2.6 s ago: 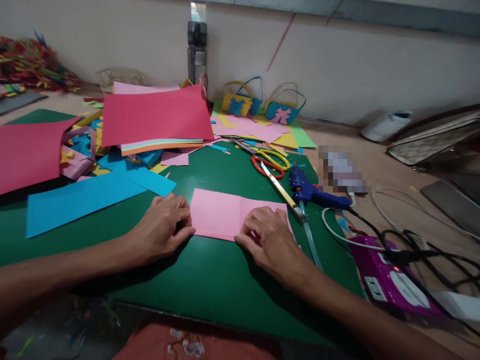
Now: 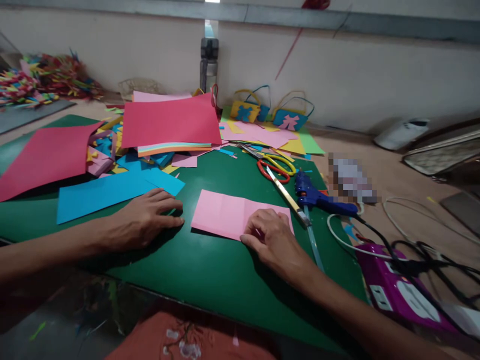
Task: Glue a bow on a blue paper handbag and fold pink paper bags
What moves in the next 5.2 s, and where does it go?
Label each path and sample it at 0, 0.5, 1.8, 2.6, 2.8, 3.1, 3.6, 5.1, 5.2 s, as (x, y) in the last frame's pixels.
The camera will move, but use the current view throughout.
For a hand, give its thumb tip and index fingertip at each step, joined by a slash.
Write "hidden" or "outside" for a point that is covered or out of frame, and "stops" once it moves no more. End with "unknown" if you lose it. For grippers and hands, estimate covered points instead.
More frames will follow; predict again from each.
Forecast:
left hand: (168, 219)/(184, 223) (199, 227)/(196, 228) (201, 223)/(194, 230) (201, 224)/(200, 226) (202, 223)/(208, 224) (200, 224)/(221, 236) (193, 226)/(207, 234) (201, 266)/(211, 243) (198, 264)/(209, 242)
right hand: (243, 233)/(249, 240) (243, 234)/(249, 241) (222, 229)/(226, 239) (225, 231)/(226, 237) (230, 230)/(227, 236) (234, 231)/(229, 236) (234, 231)/(229, 236) (244, 243)/(231, 237) (244, 243)/(231, 236)

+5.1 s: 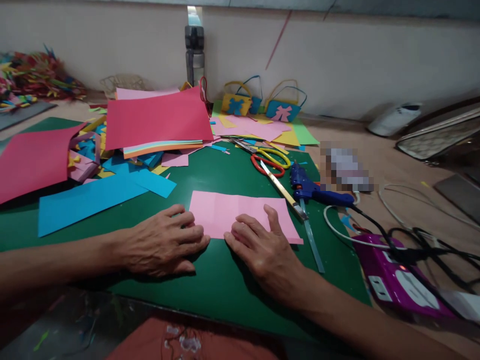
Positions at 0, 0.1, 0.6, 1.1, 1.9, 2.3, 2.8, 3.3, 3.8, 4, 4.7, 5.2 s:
left hand: (196, 270)/(205, 244) (193, 268)/(203, 243) (170, 251)/(180, 238) (203, 261)/(207, 236) (215, 254)/(215, 240) (208, 248)/(210, 243) (205, 242)/(211, 237) (212, 264)/(210, 241) (212, 265)/(210, 240) (212, 266)/(210, 242) (210, 260)/(213, 237) (207, 259)/(212, 239)
right hand: (239, 242)/(226, 236) (239, 242)/(226, 236) (238, 242)/(226, 235) (238, 243)/(226, 235) (233, 236)/(224, 233) (262, 252)/(251, 240) (248, 246)/(235, 233) (247, 245)/(237, 234) (267, 251)/(251, 240) (245, 246)/(226, 234) (286, 250)/(260, 244) (245, 245)/(232, 233)

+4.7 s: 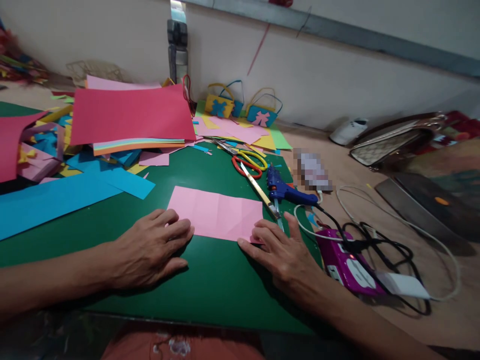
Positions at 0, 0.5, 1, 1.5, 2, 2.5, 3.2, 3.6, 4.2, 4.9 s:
pink creased paper sheet: (217, 215) (217, 214) (217, 216) (199, 211) stops
left hand: (188, 260)/(192, 237) (186, 259)/(192, 238) (179, 232)/(189, 230) (194, 252)/(201, 234) (211, 286)/(216, 241) (215, 296)/(221, 238) (210, 273)/(211, 238) (208, 272)/(211, 238) (210, 276)/(213, 237) (207, 269)/(208, 241)
right hand: (260, 246)/(238, 241) (224, 242)/(212, 232) (254, 246)/(243, 238) (232, 243)/(228, 240) (251, 232)/(249, 244) (247, 233)/(252, 245) (243, 249)/(220, 235) (261, 255)/(238, 240) (243, 250)/(228, 235) (263, 259)/(251, 246)

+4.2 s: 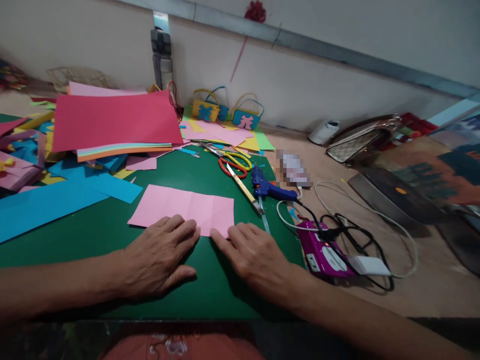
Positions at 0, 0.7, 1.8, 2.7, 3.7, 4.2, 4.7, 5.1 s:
pink creased paper sheet: (186, 211) (186, 213) (202, 206) (198, 205) (195, 199) stops
left hand: (198, 272)/(201, 236) (196, 266)/(197, 239) (200, 239)/(202, 242) (196, 258)/(205, 242) (194, 257)/(203, 240) (193, 256)/(203, 238) (195, 276)/(206, 239) (195, 287)/(205, 240)
right hand: (230, 246)/(215, 232) (249, 253)/(238, 241) (217, 251)/(215, 248) (223, 244)/(218, 255) (215, 223)/(220, 236) (214, 221)/(218, 234) stops

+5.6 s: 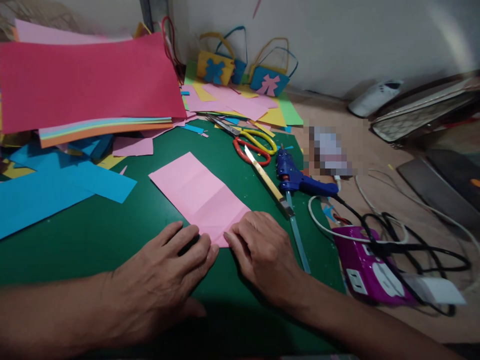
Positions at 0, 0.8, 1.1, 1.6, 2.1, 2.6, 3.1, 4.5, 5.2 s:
left hand: (208, 308)/(218, 249) (210, 312)/(219, 250) (211, 308)/(218, 249) (212, 304)/(218, 249) (208, 301)/(211, 255) (208, 298)/(218, 253) (206, 292)/(219, 252) (207, 299)/(219, 249) (207, 304)/(218, 254)
right hand: (230, 228)/(232, 241) (233, 225)/(234, 235) (235, 223)/(235, 234) (238, 251)/(223, 236) (240, 251)/(223, 234) (240, 226)/(235, 228) (230, 228)/(234, 236) (231, 228)/(234, 238) (234, 224)/(238, 238)

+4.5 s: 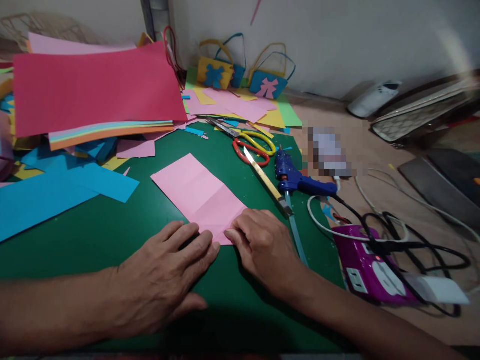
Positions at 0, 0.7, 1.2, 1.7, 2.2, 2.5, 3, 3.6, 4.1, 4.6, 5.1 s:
left hand: (207, 297)/(219, 247) (207, 301)/(218, 253) (206, 302)/(221, 254) (205, 291)/(222, 255) (217, 253)/(221, 253) (227, 231)/(228, 234) (223, 229)/(233, 236) (217, 228)/(219, 237) (213, 225)/(212, 234) stops
right hand: (231, 227)/(234, 236) (234, 223)/(237, 237) (238, 239)/(228, 234) (247, 257)/(231, 243) (263, 259)/(250, 246) (263, 259)/(251, 246) (249, 253)/(248, 251) (223, 252)/(226, 249) (215, 253)/(216, 249) stops

